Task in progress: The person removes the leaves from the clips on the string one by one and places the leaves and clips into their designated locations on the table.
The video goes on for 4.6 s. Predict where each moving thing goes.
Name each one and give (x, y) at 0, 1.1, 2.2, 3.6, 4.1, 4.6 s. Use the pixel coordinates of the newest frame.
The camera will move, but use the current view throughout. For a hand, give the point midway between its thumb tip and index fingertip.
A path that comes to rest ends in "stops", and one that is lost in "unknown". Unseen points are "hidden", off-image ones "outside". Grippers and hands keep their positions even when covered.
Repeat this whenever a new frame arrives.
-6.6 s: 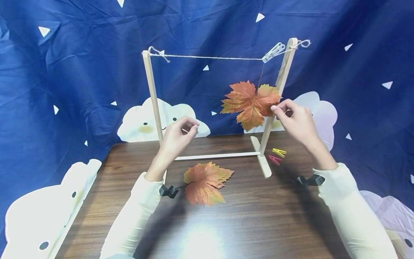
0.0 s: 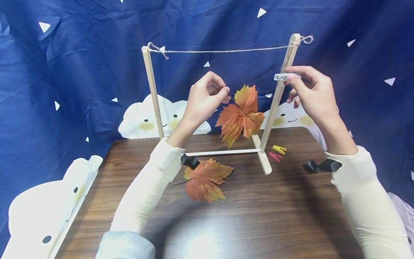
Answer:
orange maple leaf: (241, 117) (221, 134) (211, 150) (208, 171) (208, 175) (208, 180)
white clothespin: (286, 77) (284, 99) (287, 117) (291, 140) (293, 148) (292, 151)
left hand: (231, 89) (197, 111) (184, 132) (181, 161) (183, 169) (184, 175)
right hand: (291, 75) (285, 101) (290, 119) (295, 141) (297, 148) (296, 152)

